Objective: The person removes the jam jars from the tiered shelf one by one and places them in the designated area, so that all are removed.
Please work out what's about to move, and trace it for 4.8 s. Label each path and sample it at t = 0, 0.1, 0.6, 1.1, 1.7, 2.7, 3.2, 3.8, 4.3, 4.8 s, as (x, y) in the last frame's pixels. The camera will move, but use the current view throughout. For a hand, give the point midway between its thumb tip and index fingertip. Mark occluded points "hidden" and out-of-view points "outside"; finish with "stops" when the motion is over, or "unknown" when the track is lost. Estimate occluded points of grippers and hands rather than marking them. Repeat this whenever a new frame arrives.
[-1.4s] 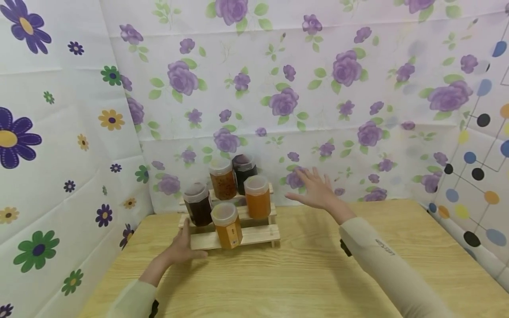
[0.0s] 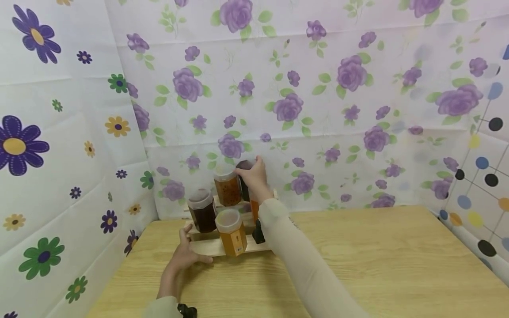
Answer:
blackish jam jar: (245, 180) (245, 180) (244, 180) (246, 180) (266, 166) (325, 175) (336, 194) (337, 204) stops
right hand: (244, 161) (245, 161) (244, 163) (244, 164) (264, 149) (322, 157) (333, 177) (333, 188) stops

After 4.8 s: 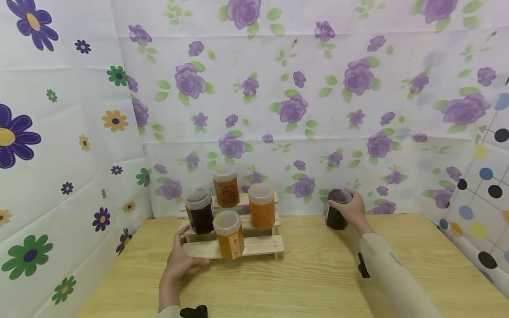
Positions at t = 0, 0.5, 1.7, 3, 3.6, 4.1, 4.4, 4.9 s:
speckled amber jam jar: (226, 186) (226, 186) (226, 186) (227, 187) (232, 179) (248, 166) (276, 142) (342, 123)
right hand: (334, 194) (332, 190) (239, 166) (223, 170) (232, 161) (249, 148) (275, 123) (338, 101)

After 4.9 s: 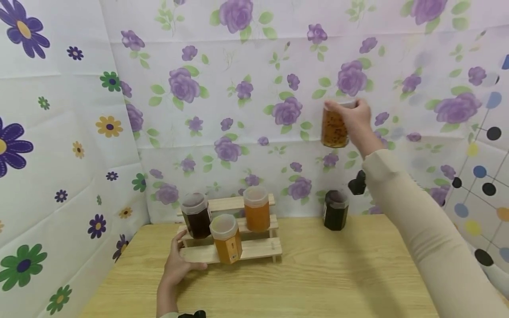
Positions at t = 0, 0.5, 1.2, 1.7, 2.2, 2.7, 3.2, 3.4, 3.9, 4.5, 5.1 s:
speckled amber jam jar: (336, 125) (389, 151) (380, 195) (367, 210) stops
right hand: (332, 102) (386, 127) (374, 176) (362, 194) (363, 196) (362, 197) (363, 193) (363, 187) (332, 179) (277, 193) (251, 194)

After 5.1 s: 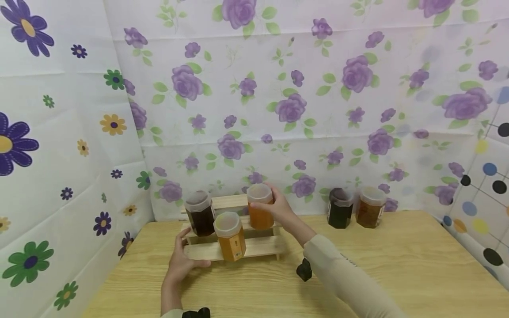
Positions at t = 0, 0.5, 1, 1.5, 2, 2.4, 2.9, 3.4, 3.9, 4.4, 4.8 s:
orange jam jar: (260, 207) (260, 207) (267, 208) (280, 210) (308, 210) (332, 215) (347, 225) stops
right hand: (255, 192) (254, 192) (261, 194) (276, 196) (303, 196) (327, 200) (342, 209) (343, 209) (344, 206) (333, 187) (291, 182)

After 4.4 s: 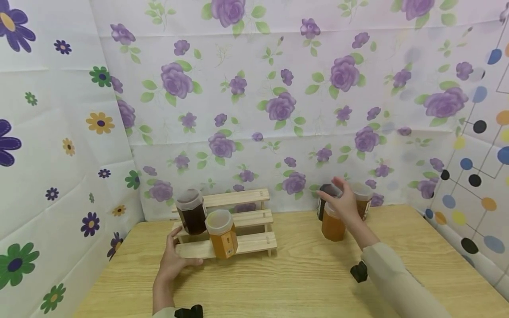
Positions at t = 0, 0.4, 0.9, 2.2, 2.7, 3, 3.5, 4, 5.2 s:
dark red jam jar: (192, 212) (192, 212) (192, 212) (191, 213) (191, 213) (189, 211) (188, 200) (252, 159) (360, 173)
right hand: (322, 183) (282, 179) (221, 185) (183, 196) (182, 195) (182, 194) (184, 183) (246, 143) (357, 155)

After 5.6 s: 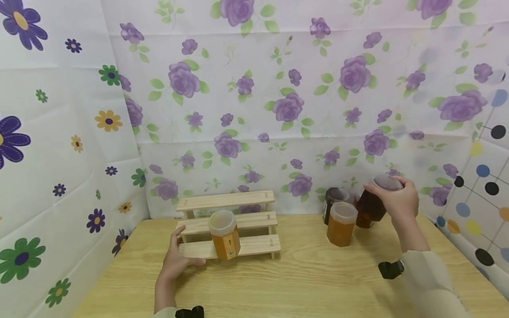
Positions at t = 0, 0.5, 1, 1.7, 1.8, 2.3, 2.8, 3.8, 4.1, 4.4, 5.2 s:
dark red jam jar: (378, 198) (373, 219) (370, 224) stops
yellow jam jar with label: (225, 234) (225, 234) (225, 234) (225, 234) (225, 234) (225, 234) (225, 234) (217, 234) (226, 236) (237, 236) (267, 229)
right hand: (375, 179) (370, 199) (365, 206) (367, 205) (368, 202) (355, 186) (298, 192) (219, 223) (227, 223) (237, 222) (263, 215)

